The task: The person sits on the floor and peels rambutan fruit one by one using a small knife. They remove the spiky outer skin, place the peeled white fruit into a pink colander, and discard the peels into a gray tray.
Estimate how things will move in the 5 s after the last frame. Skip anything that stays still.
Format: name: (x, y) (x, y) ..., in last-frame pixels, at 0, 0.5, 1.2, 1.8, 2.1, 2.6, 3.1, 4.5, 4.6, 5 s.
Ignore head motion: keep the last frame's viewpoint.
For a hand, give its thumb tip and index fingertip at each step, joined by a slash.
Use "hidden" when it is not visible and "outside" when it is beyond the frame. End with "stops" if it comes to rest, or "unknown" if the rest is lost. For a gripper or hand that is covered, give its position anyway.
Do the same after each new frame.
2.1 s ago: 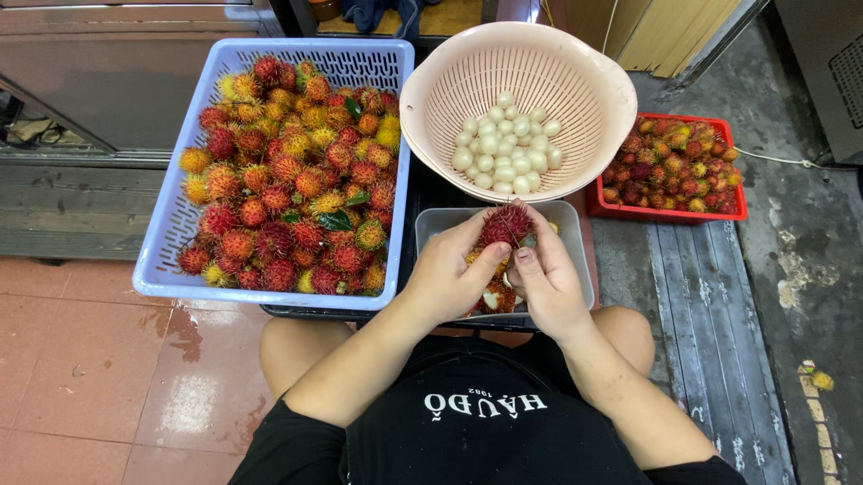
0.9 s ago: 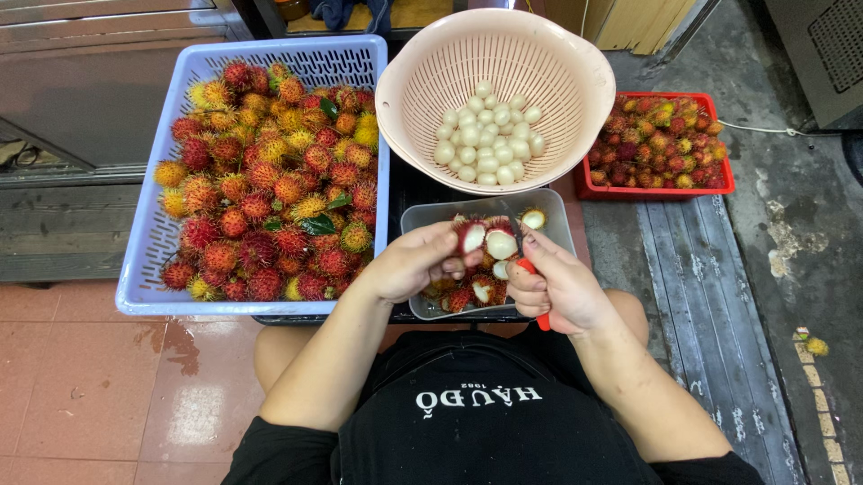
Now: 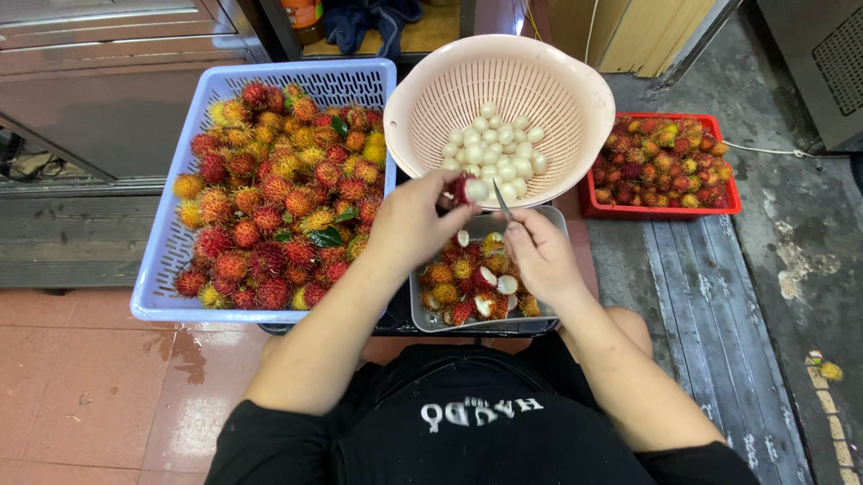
small red-handled knife: (507, 216) (505, 159) (618, 196) (552, 240) (534, 251) (497, 282) (495, 258) (486, 246) (487, 247) (518, 267)
dark red rambutan: (468, 190) (464, 141) hidden hidden hidden hidden hidden hidden hidden hidden
orange-red rambutan: hidden hidden hidden hidden (274, 193) (403, 202) (479, 240) (479, 246) (480, 247) (488, 259)
left hand: (474, 212)/(460, 174) (475, 159)/(460, 132) (306, 167)/(294, 148) (267, 186)/(257, 181) (280, 206)/(262, 185) (395, 226)/(395, 184) (477, 261)/(465, 225) (475, 262)/(468, 229) (476, 262)/(472, 235) (469, 267)/(485, 254)
right hand: (505, 224)/(491, 214) (513, 170)/(508, 161) (595, 208)/(606, 192) (535, 254)/(536, 224) (519, 265)/(518, 236) (498, 274)/(469, 230) (501, 260)/(485, 222) (499, 256)/(479, 231) (499, 257)/(479, 234) (521, 256)/(491, 240)

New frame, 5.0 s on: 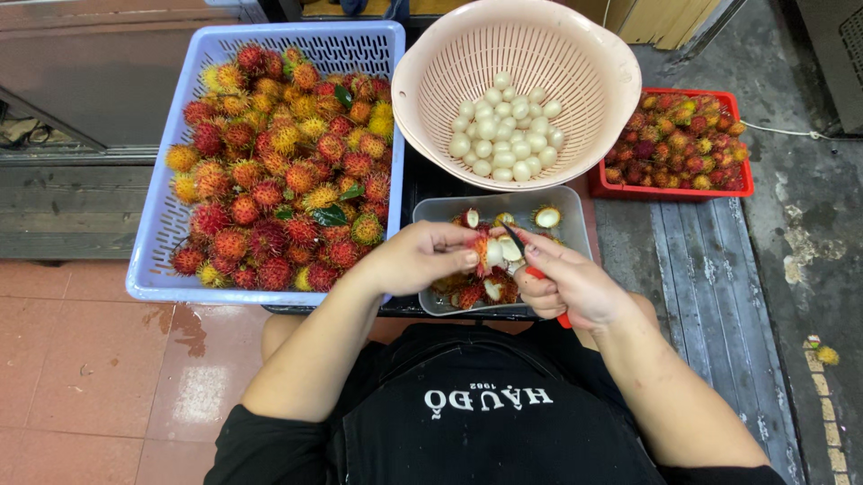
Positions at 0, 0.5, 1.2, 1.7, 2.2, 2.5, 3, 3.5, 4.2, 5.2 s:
small red-handled knife: (527, 260) (525, 241) (507, 217) (517, 212) (529, 193) (520, 213) (522, 158) (575, 196) (583, 259) (507, 255)
orange-red rambutan: (495, 251) (475, 212) (496, 212) (500, 203) (514, 194) (511, 188) (483, 96) hidden hidden hidden
red rambutan with greenish spines: (251, 59) (251, 59) (251, 59) (251, 59) (251, 59) (251, 59) (251, 59) (251, 59) hidden (490, 227)
left hand: (475, 259)/(492, 245) (461, 223)/(480, 186) (496, 234)/(485, 198) (500, 226)/(489, 196) (502, 215)/(500, 195) (486, 197)/(490, 180) (480, 104)/(473, 86) (440, 238)/(442, 192) (241, 61)/(232, 40) (486, 255)/(482, 207)
right hand: (531, 249)/(499, 231) (542, 251)/(522, 232) (510, 236)/(504, 194) (518, 223)/(511, 192) (534, 208)/(520, 185) (534, 200)/(507, 181) (529, 129)/(514, 106) (578, 176)/(554, 155) (577, 263)/(563, 227) (517, 263)/(503, 214)

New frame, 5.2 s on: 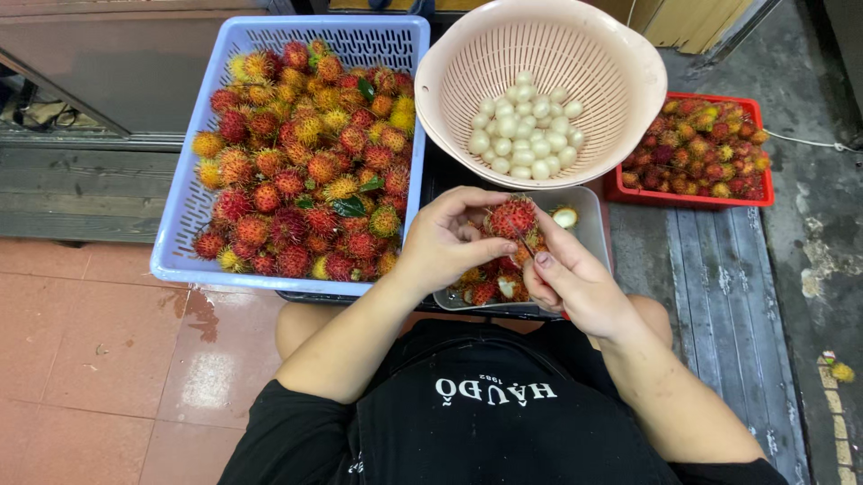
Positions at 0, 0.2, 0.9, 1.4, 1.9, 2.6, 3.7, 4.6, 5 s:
small red-handled knife: (529, 248) (529, 247) hidden hidden (542, 267) (576, 233) (573, 116) (564, 91) (619, 91)
red rambutan with greenish spines: (514, 218) (515, 223) (517, 246) (517, 246) (518, 252) (571, 213) (511, 90) (537, 64) hidden
left hand: (508, 246)/(506, 199) (512, 249)/(499, 206) (505, 277)/(506, 210) (511, 266)/(503, 222) (507, 268)/(516, 245) (502, 225)/(516, 207) (515, 115)/(493, 79) (541, 87)/(524, 58) (503, 128)/(484, 106)
right hand: (538, 256)/(525, 207) (542, 253)/(528, 208) (529, 254)/(518, 219) (524, 253)/(514, 222) (544, 253)/(518, 236) (583, 208)/(577, 234) (569, 118)/(596, 81) (563, 104)/(590, 60) (619, 96)/(663, 60)

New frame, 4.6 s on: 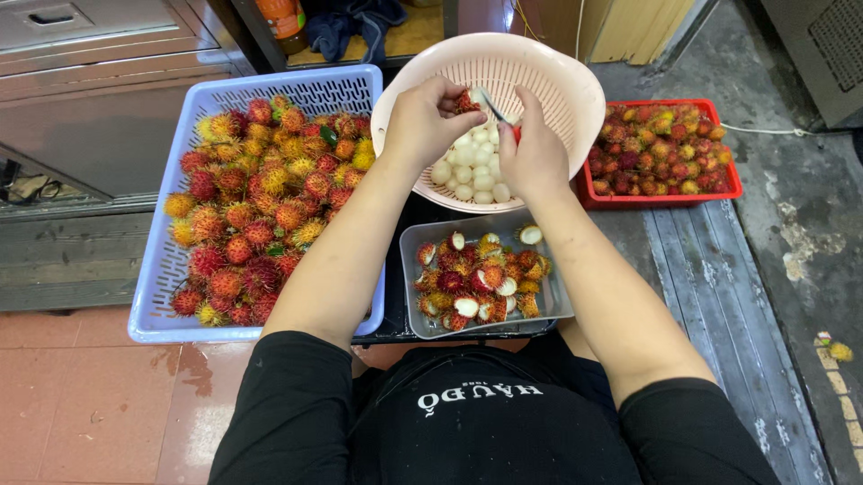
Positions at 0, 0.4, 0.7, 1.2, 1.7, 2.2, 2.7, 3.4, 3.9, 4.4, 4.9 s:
small red-handled knife: (503, 120) (554, 114) (552, 157) (591, 262) (548, 267) (498, 273) (487, 267) (487, 267) (486, 267) (525, 265) (510, 259)
yellow-orange rambutan: (221, 127) (221, 127) (243, 131) (284, 139) (334, 148) (470, 236) (466, 248) (473, 256) (482, 262) (488, 259) (462, 229)
left hand: (480, 119)/(461, 95) (450, 160)/(431, 142) (405, 227)/(400, 195) (229, 136)/(205, 129) (322, 170)/(320, 133) (472, 259)/(458, 217) (468, 270)/(451, 234) (474, 271)/(464, 243) (476, 273)/(479, 264) (464, 267)/(487, 251) (458, 243)/(462, 211)
right hand: (504, 132)/(521, 90) (554, 119)/(588, 83) (537, 167)/(569, 119) (571, 270)/(584, 215) (477, 282)/(458, 232) (501, 265)/(485, 218) (489, 258)/(471, 234) (483, 268)/(475, 238) (499, 271)/(479, 250) (528, 246)/(498, 251) (514, 258)/(500, 219)

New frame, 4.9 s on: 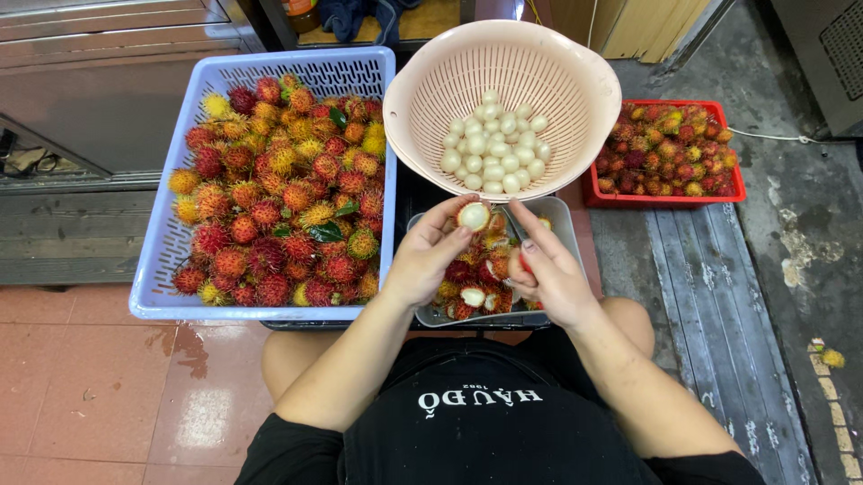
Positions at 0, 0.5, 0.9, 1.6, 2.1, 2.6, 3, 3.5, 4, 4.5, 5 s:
small red-handled knife: (519, 249) (488, 236) (493, 231) (502, 222) (495, 175) (508, 128) (572, 133) (610, 241) (635, 295) (567, 302) (546, 302)
yellow-orange rambutan: (473, 216) (487, 224) (483, 220) (481, 214) (457, 156) (465, 118) hidden hidden hidden hidden hidden
bright red rambutan: (268, 90) (268, 90) (268, 90) (268, 90) (268, 90) (268, 90) (268, 90) hidden hidden hidden (292, 81)
left hand: (469, 230)/(473, 198) (483, 241)/(483, 207) (478, 239)/(474, 207) (466, 227)/(475, 197) (454, 172)/(449, 139) (453, 111)/(452, 92) (445, 98)/(442, 80) (277, 96)/(272, 88) (263, 103)/(244, 79) (279, 114)/(253, 83) (285, 98)/(288, 56)
right hand: (524, 248)/(511, 209) (494, 247)/(492, 208) (488, 237)/(493, 201) (512, 223)/(483, 198) (496, 164)/(477, 144) (475, 121)/(491, 98) (544, 137)/(564, 104) (598, 253)/(588, 210) (621, 301)/(621, 260) (552, 309)/(557, 255) (547, 285)/(530, 242)

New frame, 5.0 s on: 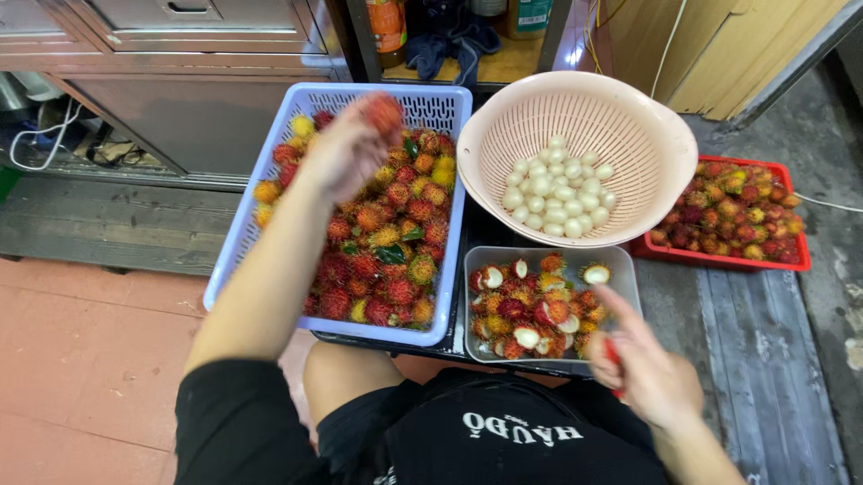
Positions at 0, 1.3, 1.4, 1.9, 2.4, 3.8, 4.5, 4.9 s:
small red-handled knife: (611, 350) (558, 295) (557, 296) (554, 298) (551, 300) (633, 213) (660, 308) (597, 304)
bright red rambutan: (382, 116) (555, 295) (556, 293) (558, 291) (549, 305) (530, 236) hidden hidden
left hand: (377, 132)/(383, 94) (549, 318)/(539, 276) (546, 319)/(537, 258) (552, 305)/(544, 274) (547, 318)/(540, 294) (533, 256)/(530, 230) (441, 188)/(433, 168) (450, 174)/(454, 153)
right hand: (613, 333)/(595, 288) (566, 302)/(556, 274) (563, 303)/(556, 271) (560, 305)/(561, 272) (565, 310)/(547, 289) (635, 219)/(663, 182) (635, 310)/(669, 253) (589, 313)/(585, 259)

